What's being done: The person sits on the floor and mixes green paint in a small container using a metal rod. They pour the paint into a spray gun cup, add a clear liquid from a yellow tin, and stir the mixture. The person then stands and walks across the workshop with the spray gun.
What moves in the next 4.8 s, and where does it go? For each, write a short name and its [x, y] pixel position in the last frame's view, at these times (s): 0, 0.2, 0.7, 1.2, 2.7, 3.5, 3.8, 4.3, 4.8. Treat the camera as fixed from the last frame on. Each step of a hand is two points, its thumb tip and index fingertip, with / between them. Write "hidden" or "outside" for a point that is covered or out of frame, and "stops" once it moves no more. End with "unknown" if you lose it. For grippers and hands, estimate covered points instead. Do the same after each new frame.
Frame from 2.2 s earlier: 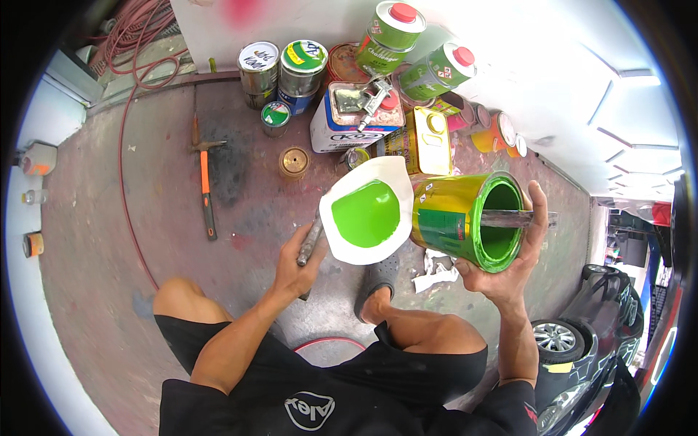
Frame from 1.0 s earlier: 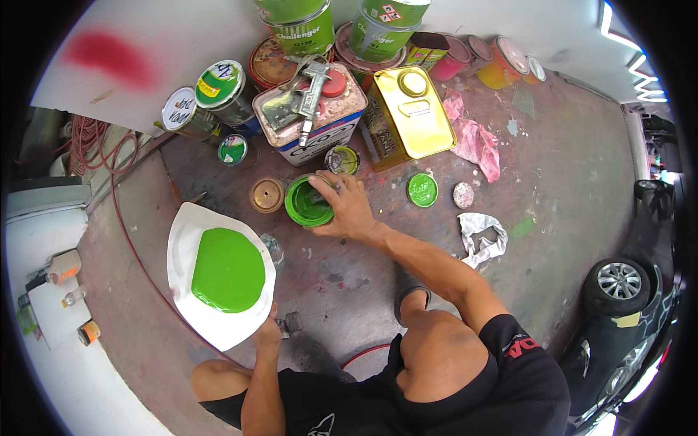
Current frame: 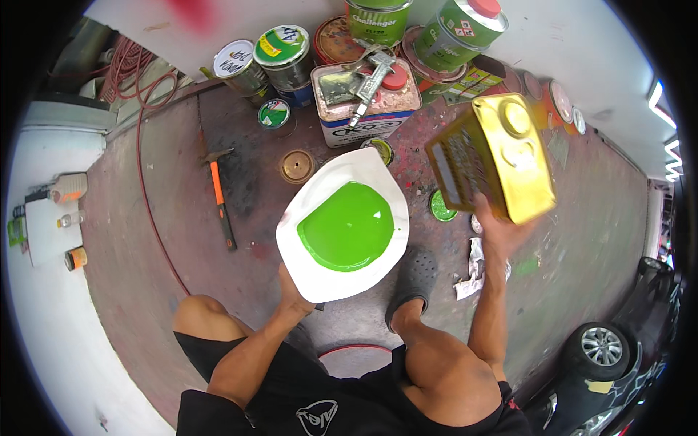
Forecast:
metal spray gun with cup: [312, 281] [315, 272] [344, 249] [345, 246] [341, 247] [343, 248] [344, 247] [343, 248] [315, 264]
white paper cone strainer: [344, 226] [373, 221] [411, 223] [411, 222] [409, 224] [411, 225] [412, 227] [410, 225] [372, 220]
large yellow rectangular tin: [493, 159] [553, 202] [568, 270] [554, 279] [554, 289] [554, 301] [557, 304] [553, 280] [527, 156]
left hand: [320, 269]/[319, 261] [332, 262]/[330, 240] [358, 260]/[350, 236] [357, 257]/[350, 236] [355, 257]/[348, 235] [356, 259]/[350, 238] [356, 259]/[351, 238] [356, 259]/[350, 238] [334, 260]/[332, 239]
right hand: [480, 195]/[527, 179] [529, 257]/[551, 238] [542, 342]/[642, 278] [546, 321]/[644, 295] [564, 314]/[647, 316] [566, 319]/[645, 326] [565, 322]/[646, 329] [547, 335]/[636, 276] [518, 198]/[565, 185]

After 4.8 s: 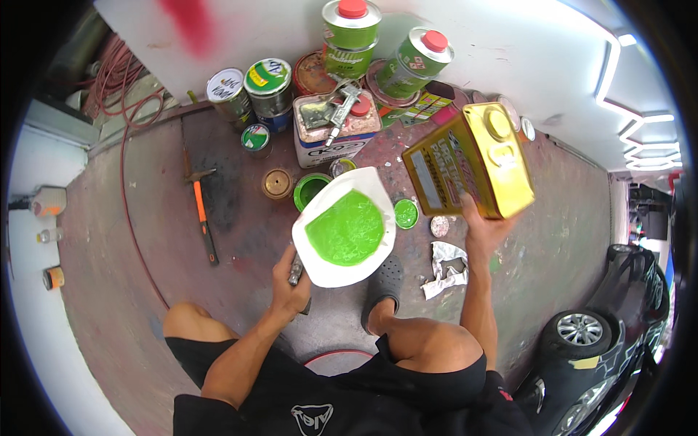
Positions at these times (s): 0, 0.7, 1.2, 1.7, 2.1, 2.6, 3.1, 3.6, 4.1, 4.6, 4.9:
metal spray gun with cup: [297, 268] [292, 311] [286, 304] [277, 306] [280, 305] [279, 303] [281, 302] [282, 301] [273, 271] [285, 259] [298, 255]
white paper cone strainer: [345, 227] [288, 238] [265, 221] [262, 224] [268, 219] [263, 214] [271, 211] [278, 212] [306, 206] [333, 212] [357, 222]
flat metal stirring rod: [333, 190] [333, 190] [333, 190] [327, 195] [330, 214] [340, 229] [357, 205] [371, 218] [410, 214] [461, 248] [415, 242]
large yellow rectangular tin: [471, 161] [436, 150] [429, 153] stops
left hand: [314, 263]/[311, 245] [272, 276]/[278, 278] [271, 262]/[276, 253] [263, 268]/[269, 271] [264, 267]/[269, 274] [268, 259]/[270, 250] [268, 260]/[276, 257] [273, 266]/[277, 260] [285, 257]/[284, 243] [299, 256]/[295, 240] [311, 261]/[307, 243]
right hand: [467, 196]/[509, 182] [419, 167]/[461, 164] [409, 204]/[418, 197] [335, 198]/[337, 191] [349, 236]/[338, 223] [374, 270]/[359, 254] [387, 216]/[384, 213] [410, 224]/[406, 230] [467, 225]/[460, 226] [559, 256]/[553, 242] [455, 258]/[464, 238]

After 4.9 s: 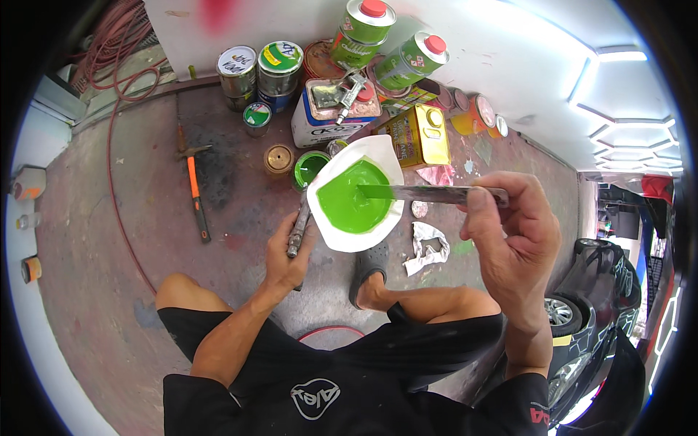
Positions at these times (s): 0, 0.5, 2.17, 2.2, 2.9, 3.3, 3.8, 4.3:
metal spray gun with cup: [300, 225] [314, 226] [306, 237] [306, 237] [308, 231] [311, 230] [318, 231] [319, 232]
white paper cone strainer: [356, 194] [373, 206] [364, 221] [365, 220] [366, 217] [370, 217] [380, 221] [380, 221]
flat metal stirring rod: [431, 193] [428, 203] [424, 243] [427, 243] [446, 196] [428, 217] [441, 214] [442, 216]
left hand: [313, 229]/[308, 214] [325, 236]/[317, 220] [317, 246]/[313, 232] [317, 246]/[313, 232] [319, 241]/[314, 227] [321, 241]/[315, 225] [328, 245]/[320, 227] [329, 246]/[322, 227]
right hand: [467, 198]/[472, 184] [440, 205]/[440, 190] [433, 248]/[437, 231] [437, 250]/[441, 231] [472, 192]/[471, 182] [449, 219]/[450, 204] [464, 211]/[462, 200] [465, 214]/[462, 203]

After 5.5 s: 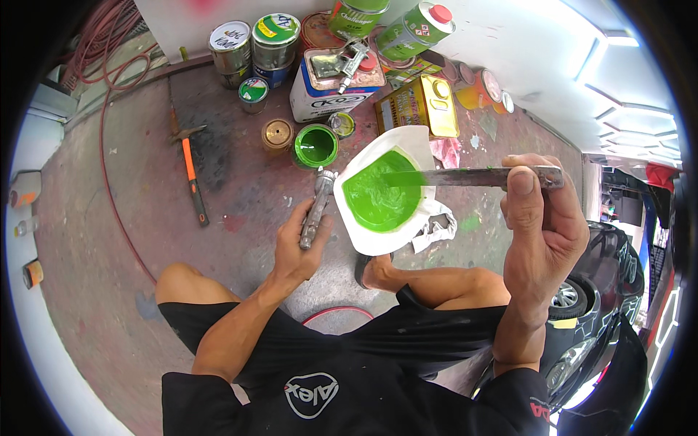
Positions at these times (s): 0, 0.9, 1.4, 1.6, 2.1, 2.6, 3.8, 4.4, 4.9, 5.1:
metal spray gun with cup: [318, 206] [318, 205] [319, 204] [319, 204] [317, 203] [317, 202] [317, 204] [312, 206] [294, 218] [280, 229]
white paper cone strainer: [384, 191] [382, 193] [383, 191] [383, 191] [380, 190] [380, 188] [383, 191] [376, 183] [345, 163] [318, 161]
flat metal stirring rod: [471, 178] [453, 183] [461, 178] [453, 170] [451, 169] [446, 173] [464, 172] [470, 167] [434, 133] [415, 140]
left hand: [330, 220]/[321, 200] [328, 221]/[320, 201] [328, 219]/[319, 201] [328, 220]/[320, 202] [327, 218]/[319, 201] [326, 217]/[317, 200] [327, 221]/[318, 201] [325, 217]/[317, 201] [312, 211]/[305, 194] [294, 216]/[291, 204]
right hand: [511, 174]/[505, 162] [491, 174]/[482, 162] [505, 167]/[494, 158] [486, 161]/[477, 150] [486, 159]/[475, 147] [490, 159]/[479, 146] [506, 164]/[495, 153] [532, 152]/[515, 140] [506, 121]/[490, 112] [486, 126]/[472, 121]

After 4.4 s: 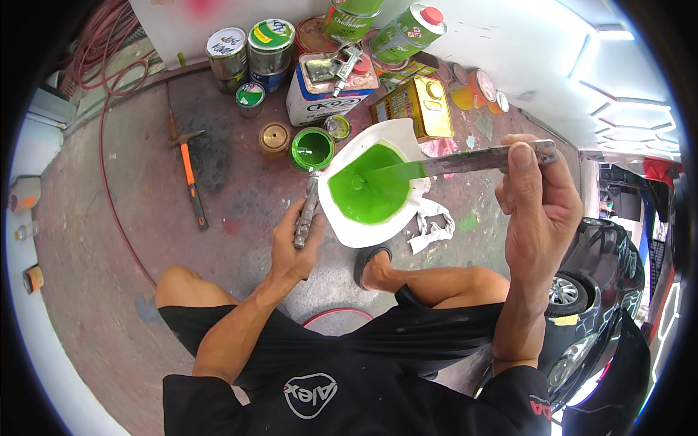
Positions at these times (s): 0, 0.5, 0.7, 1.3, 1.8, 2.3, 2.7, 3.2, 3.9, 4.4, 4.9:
metal spray gun with cup: [309, 207] [291, 219] [278, 231] [271, 229] [245, 208] [247, 214] [263, 241] [277, 272] [275, 197] [262, 228] [228, 263]
white paper cone strainer: [371, 183] [340, 165] [314, 163] [240, 172] [195, 186] [196, 198] [217, 204] [260, 201] [320, 132] [291, 172] [206, 194]
flat metal stirring rod: [460, 162] [428, 131] [416, 137] [427, 134] [371, 147] [319, 136] [318, 141] [309, 114] stops
left hand: [321, 218]/[314, 202] [308, 213]/[301, 196] [291, 218]/[289, 207] [266, 207]/[267, 207] [244, 211]/[255, 205] [241, 218]/[246, 213] [248, 227]/[253, 222] [259, 244]/[257, 238] [284, 209]/[272, 200] [274, 219]/[261, 203] [226, 235]/[229, 231]
right hand: [520, 145]/[503, 135] [495, 117]/[479, 109] [476, 123]/[462, 119] [471, 143]/[461, 141] [400, 161]/[394, 161] [343, 159]/[341, 156] [343, 162]/[339, 163] [334, 166]/[332, 143] [342, 81]/[331, 88] [324, 116]/[314, 127] [278, 164]/[275, 118]

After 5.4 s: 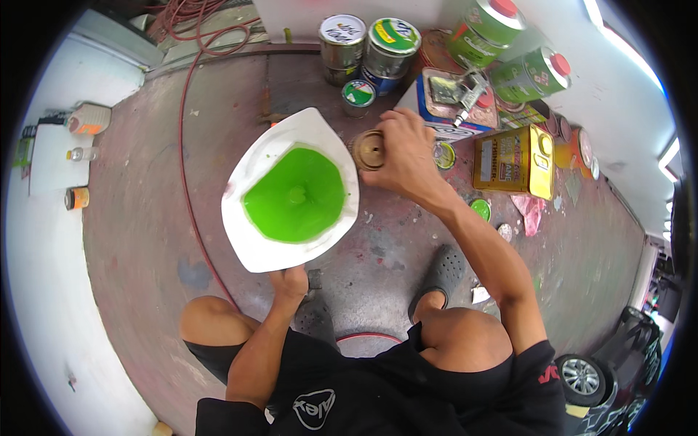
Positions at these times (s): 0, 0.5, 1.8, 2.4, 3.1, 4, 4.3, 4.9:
metal spray gun with cup: [311, 279] [310, 253] [390, 215] [396, 219] [403, 219] stops
white paper cone strainer: [291, 192] [349, 177] [467, 206] [477, 212] [486, 215] [486, 218] [488, 222] [491, 223]
small yellow can with bronze top: [372, 150] [543, 176] [514, 214] [522, 223] [530, 238] [525, 232] [522, 243] [526, 244]
left hand: [291, 242]/[295, 249] [322, 236]/[318, 218] [391, 237]/[376, 213] [397, 240]/[383, 216] [402, 245]/[387, 215] [404, 245]/[390, 214] stops
right hand: [372, 171]/[383, 126] [602, 187]/[543, 105] [521, 237]/[499, 170] [530, 231]/[514, 180] [546, 247]/[514, 191] [544, 248]/[517, 183] [541, 240]/[523, 192] [546, 241]/[529, 193]

